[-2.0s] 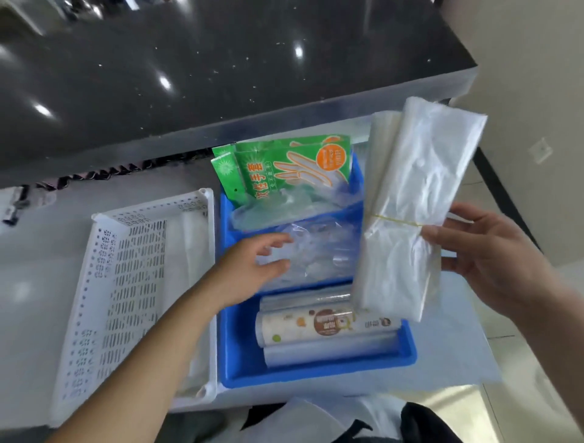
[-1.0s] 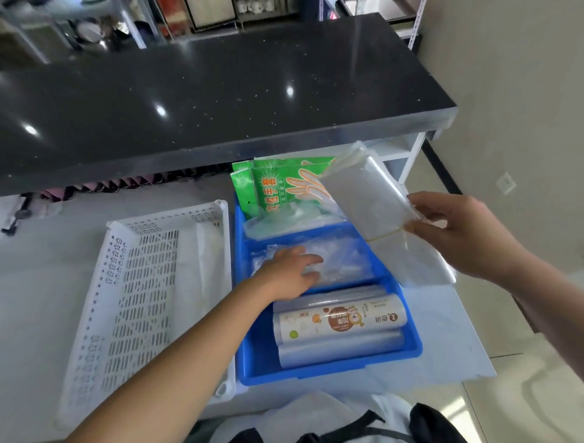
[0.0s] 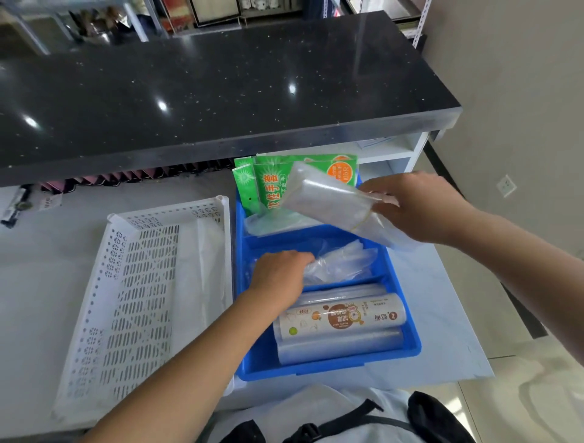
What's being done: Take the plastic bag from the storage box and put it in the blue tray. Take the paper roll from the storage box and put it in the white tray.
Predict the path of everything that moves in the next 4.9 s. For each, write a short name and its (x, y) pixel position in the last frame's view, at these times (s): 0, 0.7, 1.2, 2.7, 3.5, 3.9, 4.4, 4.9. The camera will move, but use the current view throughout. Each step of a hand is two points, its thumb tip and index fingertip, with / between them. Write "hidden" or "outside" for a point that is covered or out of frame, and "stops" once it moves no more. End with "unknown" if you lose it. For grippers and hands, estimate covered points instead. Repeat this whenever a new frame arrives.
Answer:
banded bundle of clear plastic bags: (347, 208) (299, 240) (300, 232) stops
crumpled clear plastic bags: (327, 265) (320, 271) (319, 264) (311, 264) (290, 269) stops
left hand: (293, 270)/(312, 262) (303, 266)/(312, 250) (299, 254)/(308, 239) (303, 267)/(295, 282) outside outside outside outside
right hand: (372, 202)/(355, 186) (311, 227)/(297, 223) (312, 226)/(308, 217) (326, 268)/(338, 278) outside outside outside outside

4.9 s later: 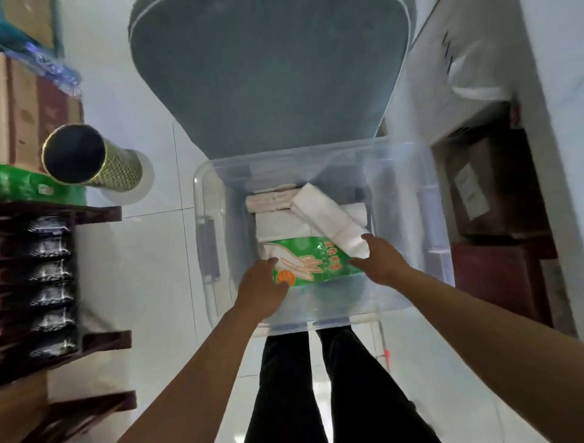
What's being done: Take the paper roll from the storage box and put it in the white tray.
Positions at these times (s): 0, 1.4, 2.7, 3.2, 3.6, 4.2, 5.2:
glossy white banded bundle: (330, 219) (393, 210) (516, 351) outside outside outside outside
matte white banded bundle: (297, 224) (309, 222) (345, 245) outside outside outside outside
left hand: (286, 280)/(274, 258) (317, 233)/(324, 204) (346, 242)/(347, 220) unknown
right hand: (347, 263)/(361, 239) (386, 228)/(390, 218) (568, 435)/(575, 408) unknown

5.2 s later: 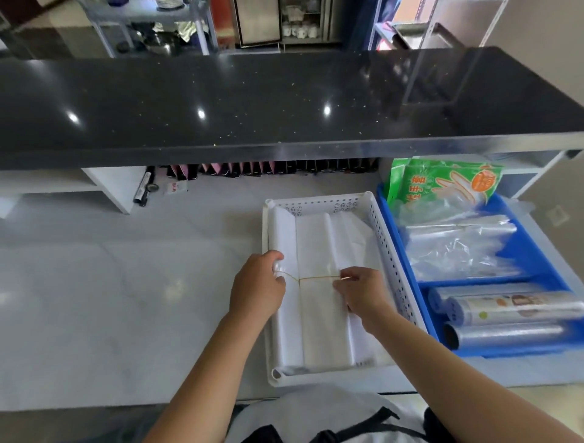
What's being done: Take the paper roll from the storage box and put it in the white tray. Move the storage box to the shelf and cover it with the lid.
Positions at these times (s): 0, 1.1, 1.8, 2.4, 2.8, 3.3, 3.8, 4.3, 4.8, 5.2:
glossy white banded bundle: (320, 285) (331, 284) (337, 274) stops
left hand: (277, 273)/(281, 252) (315, 315)/(306, 279) (356, 379)/(333, 324) outside unknown
right hand: (338, 286)/(334, 284) (348, 291)/(339, 270) (387, 377)/(379, 337) outside unknown

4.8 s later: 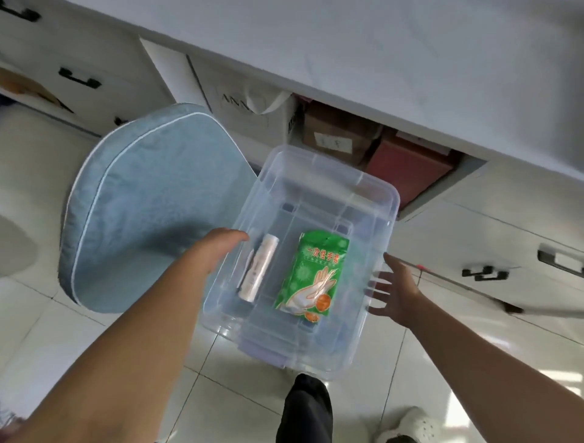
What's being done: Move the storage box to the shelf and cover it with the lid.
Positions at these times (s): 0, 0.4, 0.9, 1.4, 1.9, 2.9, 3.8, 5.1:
clear plastic storage box: (301, 260) (350, 309) (534, 420) outside outside outside outside outside
left hand: (250, 237)/(235, 235) (333, 297)/(307, 296) outside outside outside outside outside outside
right hand: (378, 257)/(366, 274) (496, 330)/(469, 348) outside unknown

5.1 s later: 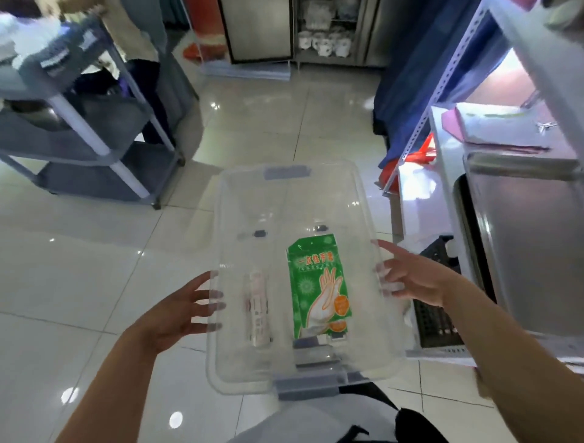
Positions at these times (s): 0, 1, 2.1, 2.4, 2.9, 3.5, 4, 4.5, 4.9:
clear plastic storage box: (301, 281) (316, 89) (356, 137) (372, 149) (392, 165) (401, 172) (397, 172) (390, 163) (392, 164)
clear plastic lid: hidden (431, 224) (431, 224) (431, 224) (431, 224) (431, 224) (431, 224) (418, 220) (386, 204)
left hand: (215, 312)/(222, 276) (290, 84)/(291, 96) (357, 121)/(357, 125) (367, 130)/(373, 136) (390, 143)/(398, 143) (406, 141)/(413, 144) (379, 162)/(387, 160) (380, 160)/(389, 151) (383, 160)/(391, 152)
right hand: (387, 287)/(367, 246) (367, 108)/(355, 123) (371, 170)/(362, 172) (387, 179)/(380, 182) (395, 199)/(408, 198) (415, 200)/(424, 199) (408, 213)/(407, 214) (410, 231)/(413, 228) (371, 217)/(376, 211)

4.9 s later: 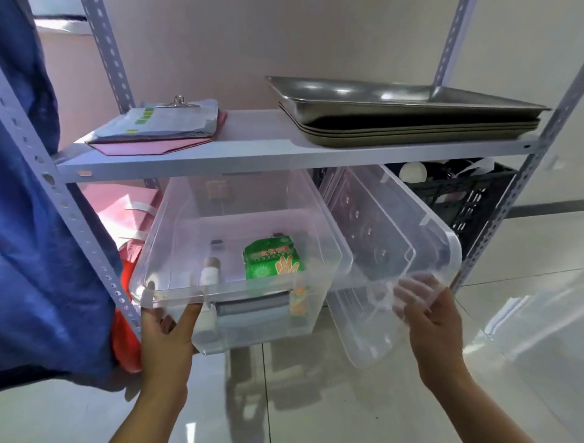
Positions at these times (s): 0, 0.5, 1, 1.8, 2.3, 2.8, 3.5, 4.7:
clear plastic storage box: (242, 256) (260, 250) stops
clear plastic lid: (383, 256) (420, 293) (441, 307) (442, 315) (398, 355) (331, 358) (261, 239) (241, 222)
left hand: (195, 298)/(165, 279) (209, 338)/(189, 332) (468, 264)/(430, 265) (454, 291)/(428, 276) (400, 322)/(405, 301) (193, 352)/(206, 310) (140, 270)/(147, 251) (155, 279)/(138, 252)
right hand: (403, 299)/(401, 279) (440, 393)/(456, 351) (450, 430)/(468, 381) outside/(488, 420) (482, 413)/(454, 405) (464, 377)/(432, 351) (372, 226)/(360, 229) (303, 271)/(301, 240)

